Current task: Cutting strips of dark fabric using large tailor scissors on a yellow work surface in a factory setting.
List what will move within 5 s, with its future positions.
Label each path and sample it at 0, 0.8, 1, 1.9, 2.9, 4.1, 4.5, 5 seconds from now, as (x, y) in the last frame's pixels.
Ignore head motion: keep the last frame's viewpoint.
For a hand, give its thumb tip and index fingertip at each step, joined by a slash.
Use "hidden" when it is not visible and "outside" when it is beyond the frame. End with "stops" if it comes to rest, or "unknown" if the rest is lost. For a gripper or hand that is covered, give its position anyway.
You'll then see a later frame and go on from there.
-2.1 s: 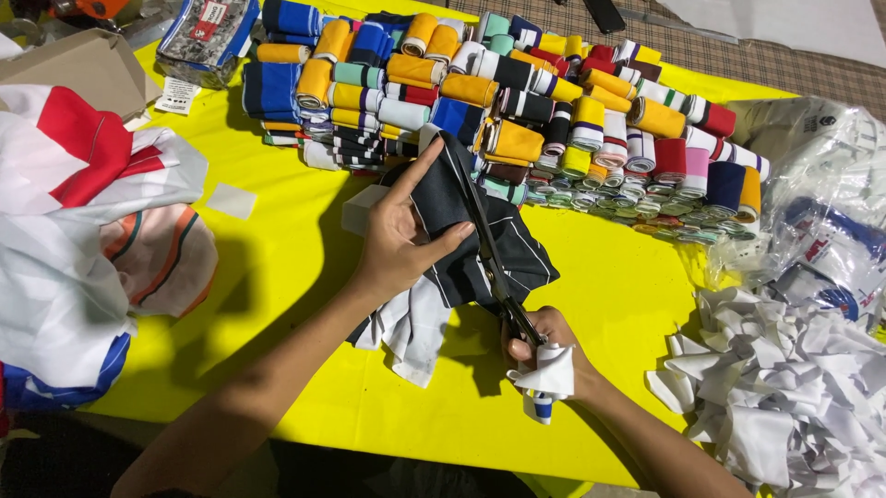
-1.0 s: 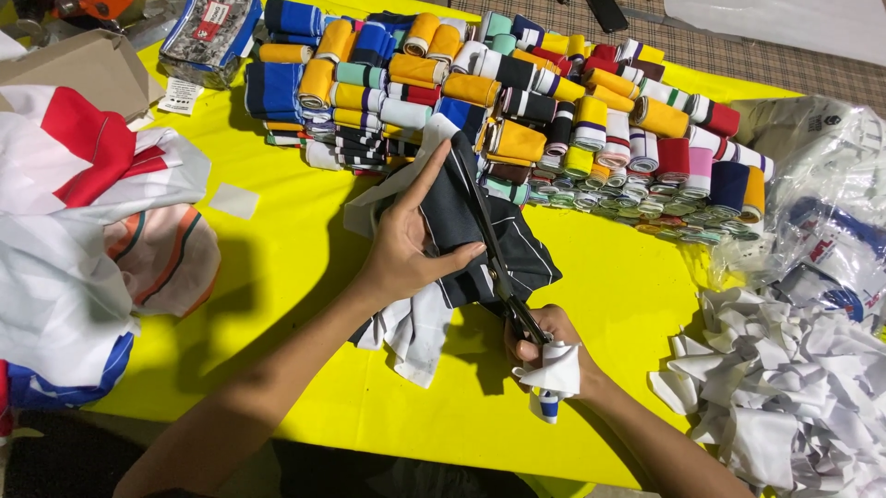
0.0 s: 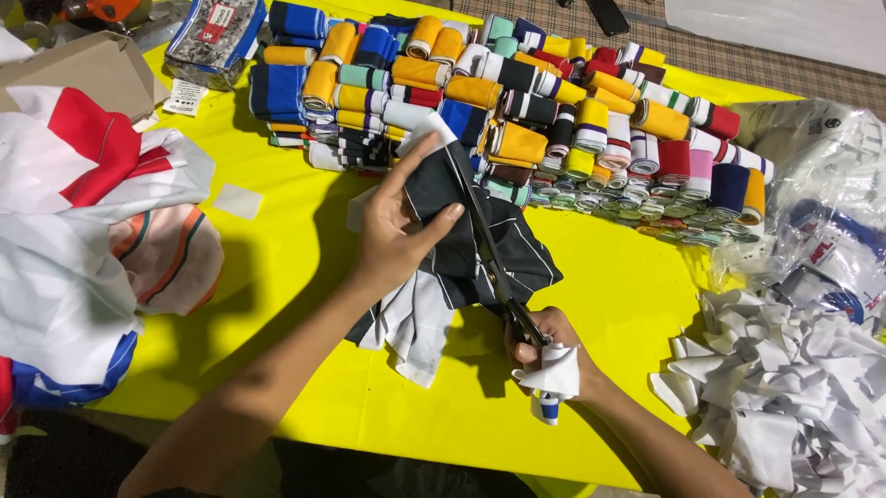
dark fabric strip with white edges: (436, 194) (446, 202) (445, 202) (449, 208) (455, 215) (462, 222) (466, 226) (469, 230)
left hand: (462, 212)/(430, 133) (475, 227)/(436, 136) (474, 231)/(435, 136) (483, 238)/(443, 135) (486, 246)/(443, 137) (491, 260)/(451, 149) (490, 265)/(454, 157) (494, 274)/(463, 161)

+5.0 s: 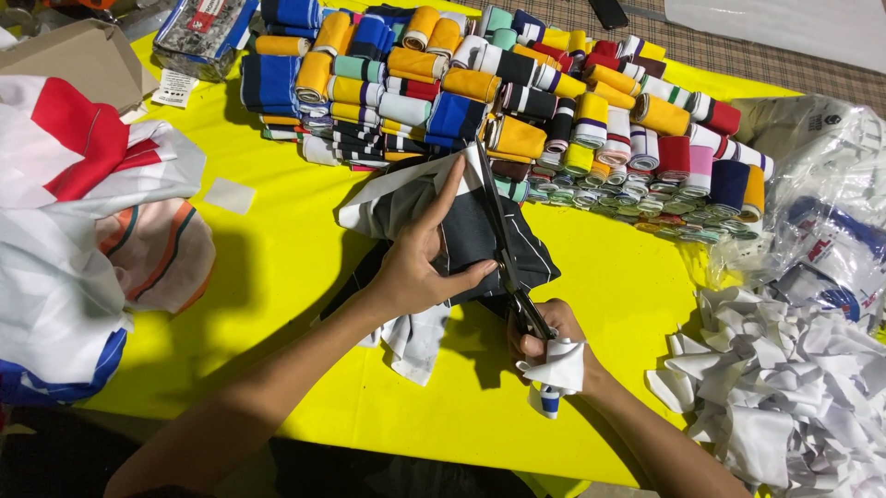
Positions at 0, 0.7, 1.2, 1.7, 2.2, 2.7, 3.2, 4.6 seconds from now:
large black tailor scissors: (508, 270) (508, 267) (502, 267) (504, 265) (507, 266) (507, 263) (520, 258) (551, 252)
dark fabric strip with white edges: (467, 227) (471, 231) (458, 237) (465, 226) (467, 228) (468, 235) (455, 229) (441, 220)
left hand: (492, 271)/(461, 156) (495, 276)/(469, 162) (465, 217)/(460, 163) (478, 229)/(475, 163) (481, 238)/(477, 176) (488, 248)/(490, 180) (472, 230)/(483, 189) (444, 194)/(461, 183)
right hand: (515, 340)/(523, 361) (513, 328)/(526, 359) (519, 329)/(526, 363) (525, 329)/(524, 361) (524, 327)/(522, 359) (520, 323)/(524, 359) (522, 324)/(537, 355) (567, 314)/(573, 332)

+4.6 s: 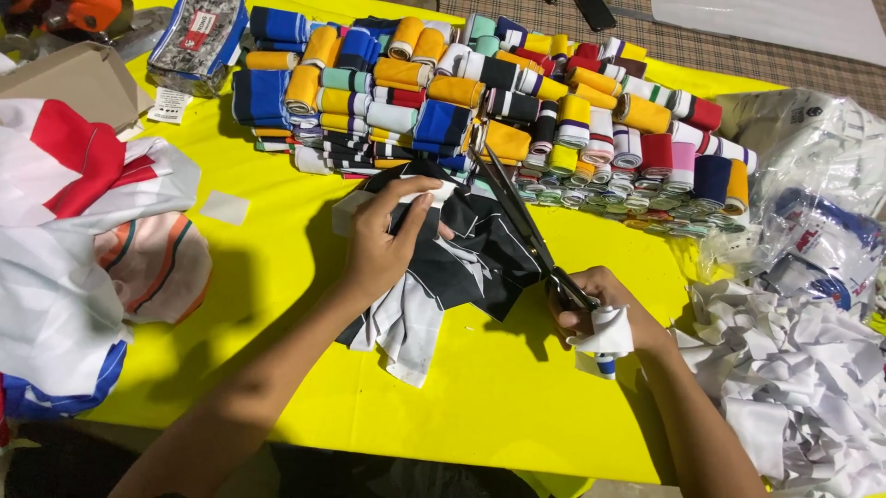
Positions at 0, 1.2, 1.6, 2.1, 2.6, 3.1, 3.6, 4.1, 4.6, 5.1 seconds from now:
large black tailor scissors: (539, 252) (531, 257) (530, 256) (532, 258) (530, 271) (527, 275) (535, 265) (525, 278) stops
dark fabric strip with white edges: (428, 224) (432, 223) (433, 227) (417, 206) (419, 212) (432, 228) (426, 220) (436, 231) stops
left hand: (430, 199)/(446, 187) (423, 194)/(413, 183) (420, 201)/(434, 211) (424, 196)/(427, 161) (443, 211)/(444, 164) (450, 233)/(459, 192) (455, 223)/(454, 173) (457, 238)/(463, 195) (462, 242)/(469, 195) (467, 255)/(471, 196)
right hand: (556, 312)/(564, 330) (552, 316)/(561, 328) (547, 312)/(559, 326) (554, 310)/(565, 325) (573, 317)/(582, 331) (577, 328)/(579, 337) (591, 323)/(577, 335) (575, 329)/(573, 340) stops

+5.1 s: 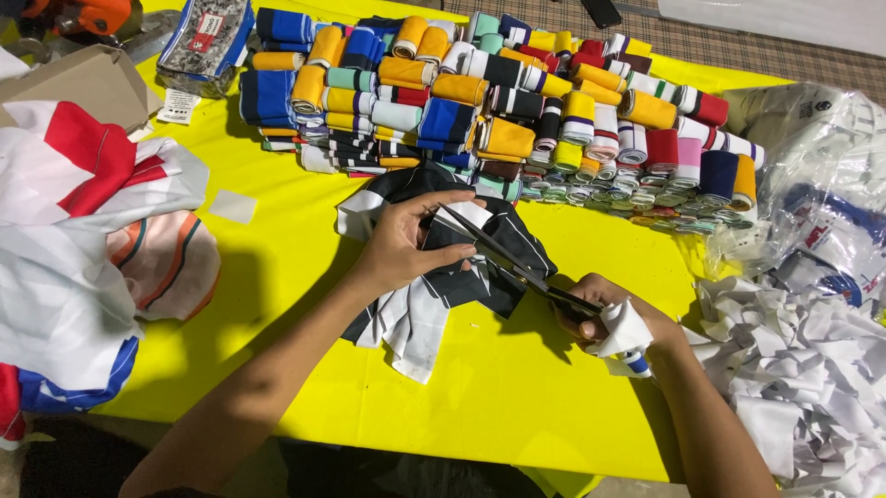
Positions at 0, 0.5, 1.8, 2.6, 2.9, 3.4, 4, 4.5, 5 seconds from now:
large black tailor scissors: (525, 275) (522, 276) (518, 277) (514, 275) (512, 274) (508, 273) stops
left hand: (472, 256)/(475, 197) (468, 253)/(470, 198) (480, 266)/(478, 210) (482, 261)/(481, 204) (482, 265)/(481, 205) (481, 265)/(482, 205) (484, 269)/(483, 208) stops
right hand: (577, 332)/(579, 344) (573, 332)/(578, 344) (566, 333)/(573, 347) (562, 335)/(564, 348) (555, 334)/(565, 347) (555, 336)/(560, 349) (552, 333)/(558, 347) (546, 333)/(558, 348) (545, 330)/(555, 346)

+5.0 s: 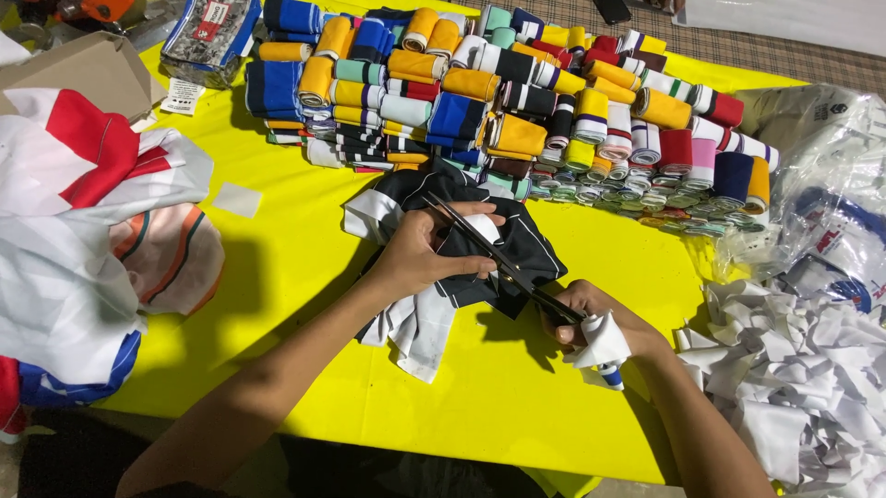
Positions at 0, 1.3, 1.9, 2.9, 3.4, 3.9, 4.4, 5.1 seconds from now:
large black tailor scissors: (512, 273) (512, 277) (534, 259) (512, 236) stops
dark fabric strip with white edges: (458, 245) (466, 248) (461, 245) (477, 277) (483, 276) (483, 270) (485, 273) (490, 273)
left hand: (494, 275)/(497, 211) (494, 285)/(501, 218) (478, 234)/(484, 217) (511, 279)/(524, 272) (514, 283)/(525, 265) (511, 276)/(509, 269) (507, 274)/(522, 262) (510, 280)/(524, 260)
right hand: (553, 330)/(561, 346) (545, 330)/(557, 345) (554, 333)/(572, 337) (534, 282)/(535, 260) (518, 284)/(515, 264) (520, 281)/(517, 271) (524, 277)/(520, 270) (528, 281)/(523, 269)

